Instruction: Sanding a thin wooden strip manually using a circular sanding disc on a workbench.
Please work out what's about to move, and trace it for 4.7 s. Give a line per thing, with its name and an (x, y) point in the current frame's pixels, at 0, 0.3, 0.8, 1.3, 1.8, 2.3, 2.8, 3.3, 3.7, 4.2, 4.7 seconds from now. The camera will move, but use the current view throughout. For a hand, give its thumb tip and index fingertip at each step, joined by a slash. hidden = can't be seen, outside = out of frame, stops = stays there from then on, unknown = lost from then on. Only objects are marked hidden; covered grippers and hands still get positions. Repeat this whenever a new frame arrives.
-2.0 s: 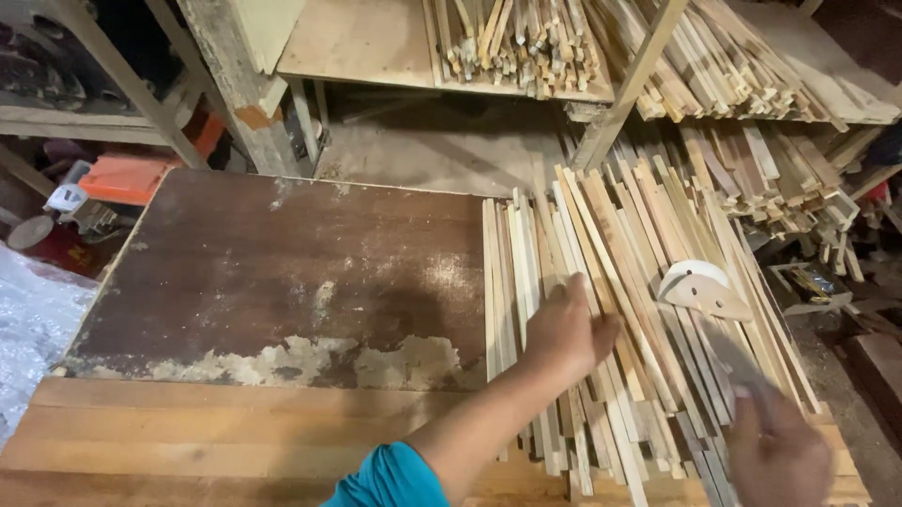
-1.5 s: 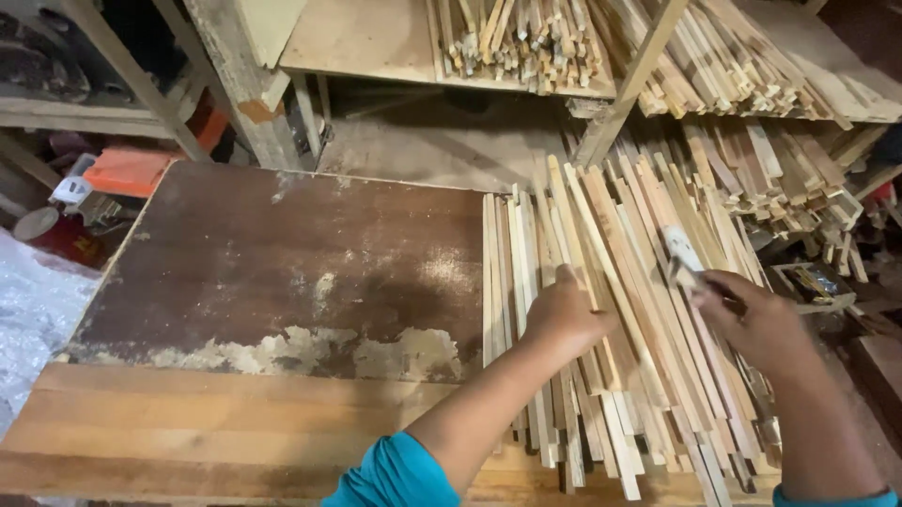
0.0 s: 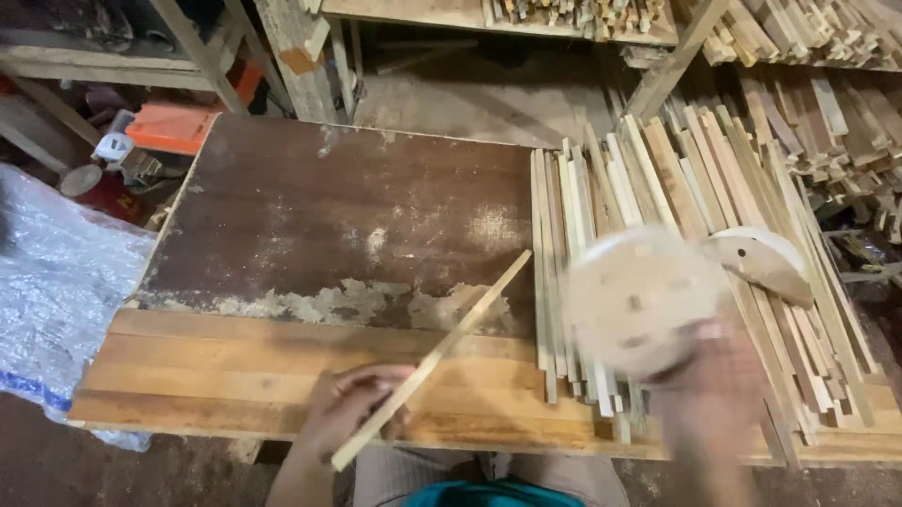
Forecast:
round sanding disc with holes: (641, 301) (488, 302) (445, 305) (452, 291) (498, 277) (434, 304) (446, 285) (506, 263) (435, 299) (474, 266) (467, 264)
thin wooden strip: (433, 359) (420, 325) (406, 325) (403, 310) (399, 335) (381, 330) (388, 325) (385, 327) (386, 333) (394, 325) (398, 316)
left hand: (390, 386)/(406, 374) (384, 376)/(387, 353) (357, 350)/(370, 343) (355, 324)/(372, 316) (355, 348)/(368, 346) (341, 363)/(346, 353) (336, 348)/(354, 350) (340, 348)/(363, 344) (337, 350)/(359, 344) (347, 350)/(365, 338) (360, 343)/(374, 330)
right hand: (672, 357)/(694, 329) (523, 342)/(510, 331) (469, 338)/(444, 287) (464, 336)/(433, 280) (488, 281)/(477, 293) (458, 316)/(434, 300) (451, 283)/(445, 302) (510, 272)/(530, 255) (431, 299)/(423, 283) (475, 307)/(460, 252) (459, 273)/(448, 262)

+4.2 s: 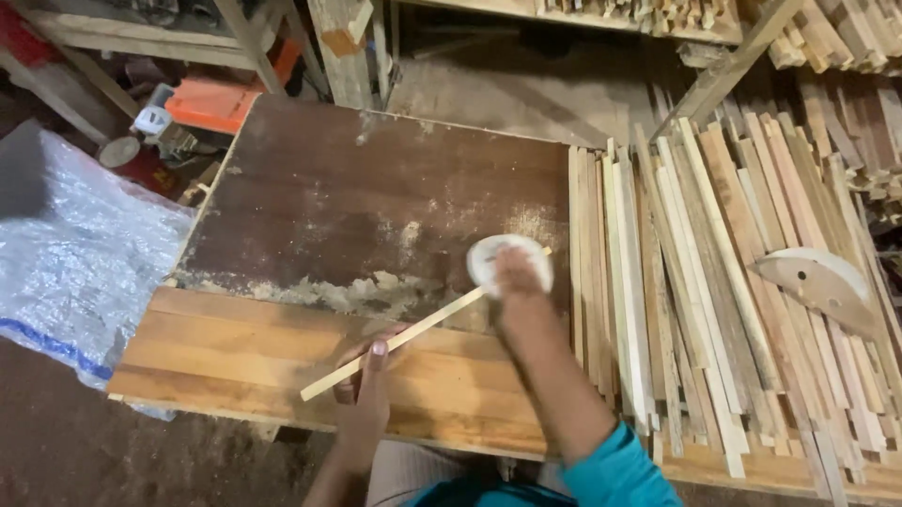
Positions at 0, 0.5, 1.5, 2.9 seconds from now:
round sanding disc with holes: (509, 268) (504, 266) (509, 266) (446, 305)
right hand: (508, 310)/(495, 252) (497, 276)/(483, 263) (504, 272)/(492, 263) (457, 315)/(440, 306)

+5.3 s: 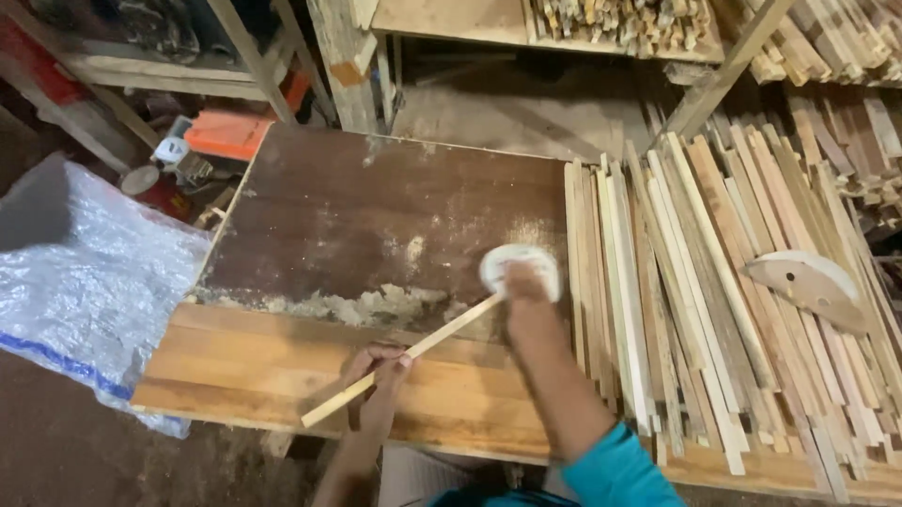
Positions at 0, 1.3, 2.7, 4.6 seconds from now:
round sanding disc with holes: (520, 275) (524, 278) (517, 280) (487, 282)
thin wooden strip: (423, 346) (417, 324) (406, 337) (415, 344)
left hand: (410, 359)/(403, 357) (385, 344)/(383, 333) (366, 359)/(391, 364) (375, 364)/(399, 380)
right hand: (505, 271)/(496, 295) (540, 308)/(509, 279) (520, 312)/(495, 275) (489, 313)/(476, 272)

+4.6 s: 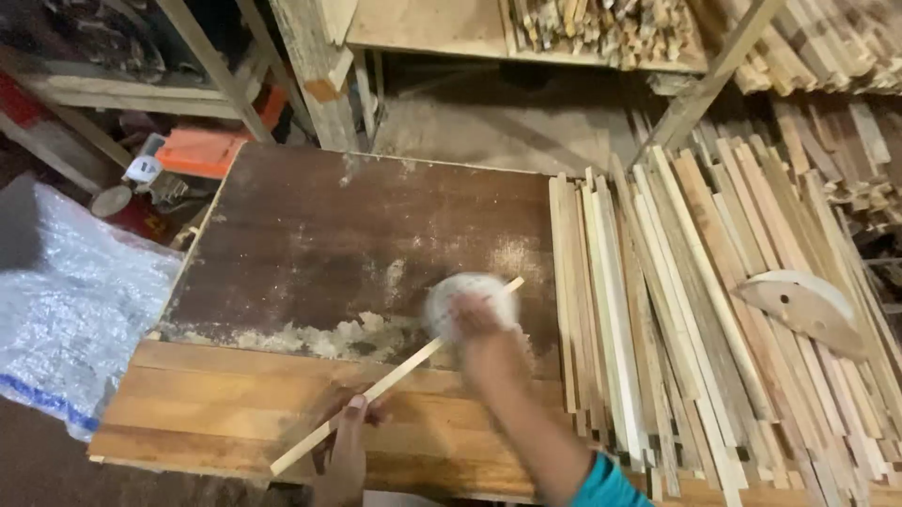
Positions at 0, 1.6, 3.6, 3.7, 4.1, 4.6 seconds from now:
round sanding disc with holes: (471, 310) (444, 344) (502, 307) (518, 291) (519, 280) (436, 363)
thin wooden strip: (397, 375) (404, 382) (365, 399) (370, 395) (381, 381) (384, 391)
left hand: (355, 398)/(381, 414) (352, 412)/(369, 400) (354, 400)/(377, 400) (351, 402)/(370, 400) (341, 397)/(351, 394) (358, 405)/(361, 397)
right hand: (474, 344)/(460, 299) (472, 361)/(440, 336) (450, 350)/(467, 325) (481, 339)/(473, 309) (528, 312)/(511, 286) (441, 373)/(426, 347)

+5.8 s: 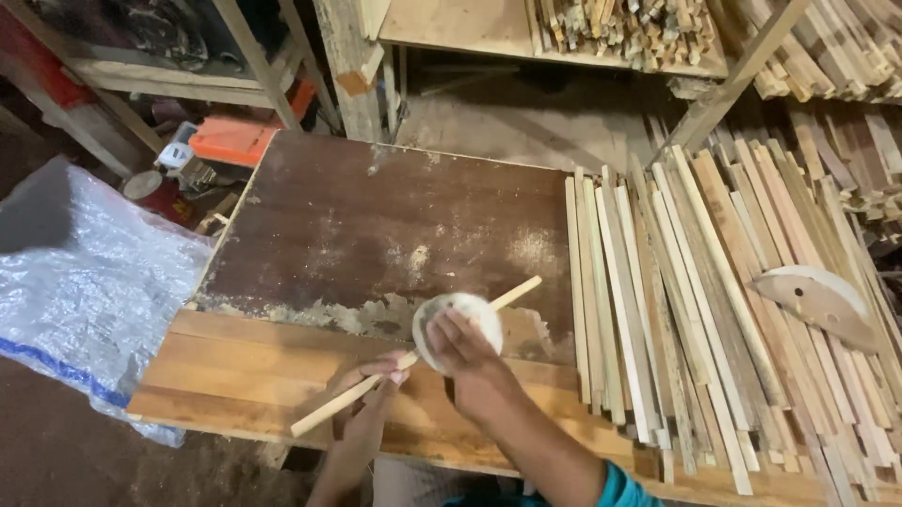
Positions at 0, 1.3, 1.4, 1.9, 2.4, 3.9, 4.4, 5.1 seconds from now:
round sanding disc with holes: (457, 332) (479, 306) (527, 282) (497, 293) (434, 336) (267, 221) (255, 235) (681, 358)
thin wooden strip: (416, 355) (425, 347) (423, 351) (420, 337) (422, 343) (252, 210) (233, 210) (235, 219)
left hand: (396, 373)/(399, 370) (402, 375)/(401, 374) (400, 370)/(402, 371) (389, 364)/(380, 359) (388, 364)/(386, 368) (218, 302)/(215, 299) (206, 301)/(200, 298) (572, 355)/(578, 325)
right hand: (461, 354)/(450, 307) (485, 335)/(458, 298) (506, 267)/(498, 279) (489, 296)/(477, 288) (444, 360)/(428, 315) (248, 209)/(270, 210) (231, 209)/(258, 182) (669, 362)/(697, 355)

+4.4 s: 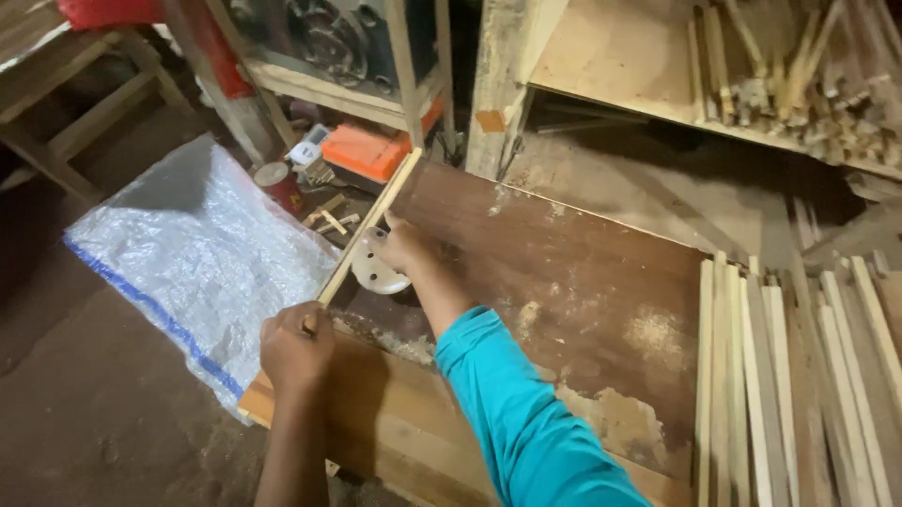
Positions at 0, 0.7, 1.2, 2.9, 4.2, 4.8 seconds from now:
round sanding disc with holes: (382, 262) outside outside (571, 395) (630, 365) (535, 407)
thin wooden strip: hidden hidden (883, 463) (519, 408) stops
left hand: (323, 314)/(318, 310) (725, 502)/(733, 464) outside/(853, 442) (490, 410)/(501, 406) (484, 418)/(502, 427) (488, 411)/(481, 420)
right hand: (367, 233)/(391, 208) outside outside (573, 429)/(567, 384) (633, 397)/(613, 349) (538, 442)/(541, 387)

